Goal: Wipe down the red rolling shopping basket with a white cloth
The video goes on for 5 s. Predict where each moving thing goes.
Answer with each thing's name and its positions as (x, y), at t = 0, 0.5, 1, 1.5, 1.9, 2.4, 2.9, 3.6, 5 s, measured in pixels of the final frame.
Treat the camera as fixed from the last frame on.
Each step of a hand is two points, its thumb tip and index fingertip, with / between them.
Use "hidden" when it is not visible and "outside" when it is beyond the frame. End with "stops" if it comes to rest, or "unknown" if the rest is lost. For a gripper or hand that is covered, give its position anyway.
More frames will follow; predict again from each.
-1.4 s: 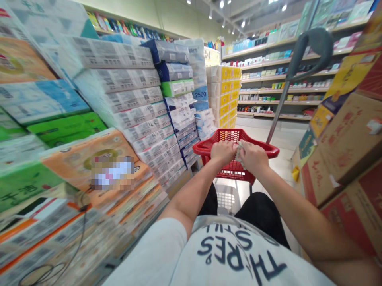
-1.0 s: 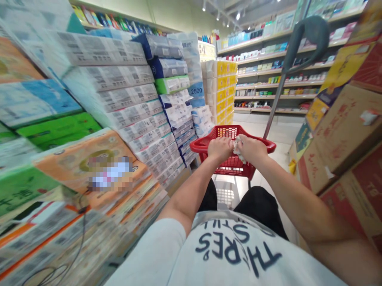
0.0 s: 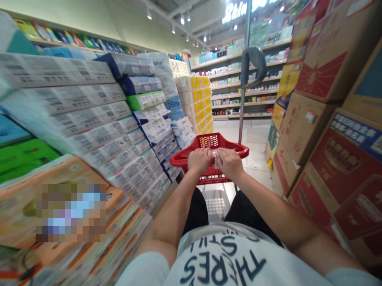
white cloth: (217, 159) (217, 157) (221, 157) (220, 157) (225, 154) (220, 159) stops
left hand: (210, 151)/(209, 151) (210, 151)/(209, 151) (211, 152)/(212, 148) (212, 154)/(213, 148) (215, 154)/(215, 147) (210, 151)/(211, 148) (216, 151)/(216, 148) stops
right hand: (218, 152)/(217, 151) (219, 151)/(220, 153) (222, 149)/(224, 153) (222, 151)/(221, 149) (228, 146)/(229, 150) (220, 150)/(223, 154) (221, 153)/(224, 155) (220, 157)/(220, 153) (223, 154)/(226, 157)

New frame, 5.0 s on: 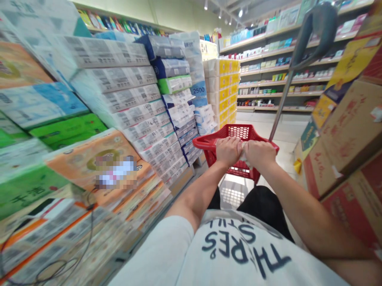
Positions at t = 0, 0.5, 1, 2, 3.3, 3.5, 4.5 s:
left hand: (241, 144)/(241, 141) (240, 144)/(241, 140) (241, 143)/(241, 139) (233, 143)/(236, 139) (232, 142)/(235, 138) (234, 141)/(237, 138) (236, 142)/(240, 138)

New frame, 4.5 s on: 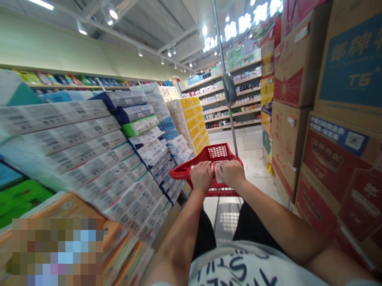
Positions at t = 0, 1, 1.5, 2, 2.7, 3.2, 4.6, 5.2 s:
white cloth: (218, 173) (219, 175) (220, 175) (226, 173) (238, 166) (239, 163) (222, 162) (209, 163)
left hand: (210, 168)/(212, 163) (211, 167)/(212, 162) (214, 168)/(214, 163) (213, 168)/(214, 163) (214, 167)/(214, 162) (210, 169)/(211, 163) (201, 169)/(201, 163) (207, 169)/(206, 159)
right hand: (219, 167)/(221, 169) (221, 172)/(220, 169) (221, 169)/(223, 169) (228, 171)/(227, 167) (237, 158)/(238, 165) (238, 154)/(235, 159) (220, 163)/(221, 154) (208, 163)/(205, 154)

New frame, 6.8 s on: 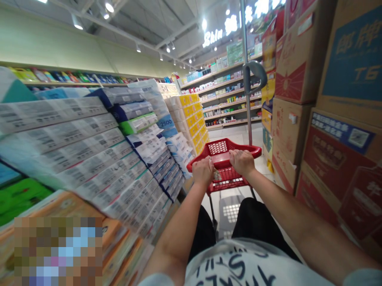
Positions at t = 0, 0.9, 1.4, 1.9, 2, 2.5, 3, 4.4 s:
white cloth: (214, 172) (213, 172) (205, 172) (213, 174) (213, 176) (212, 177) (215, 177) (216, 174)
left hand: (212, 162)/(210, 158) (210, 160)/(206, 165) (201, 162)/(200, 166) (208, 163)/(207, 166) (210, 166)/(209, 163) (208, 166)/(207, 164) (211, 162)/(209, 165) (213, 161)/(210, 165)

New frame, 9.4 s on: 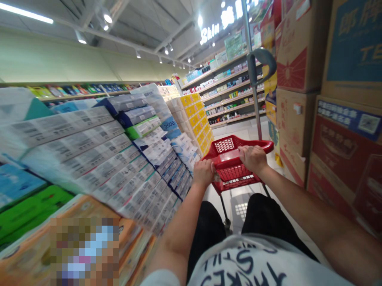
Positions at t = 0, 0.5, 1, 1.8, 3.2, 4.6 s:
white cloth: (215, 176) (217, 175) (218, 176) (219, 176) (221, 176) (223, 178)

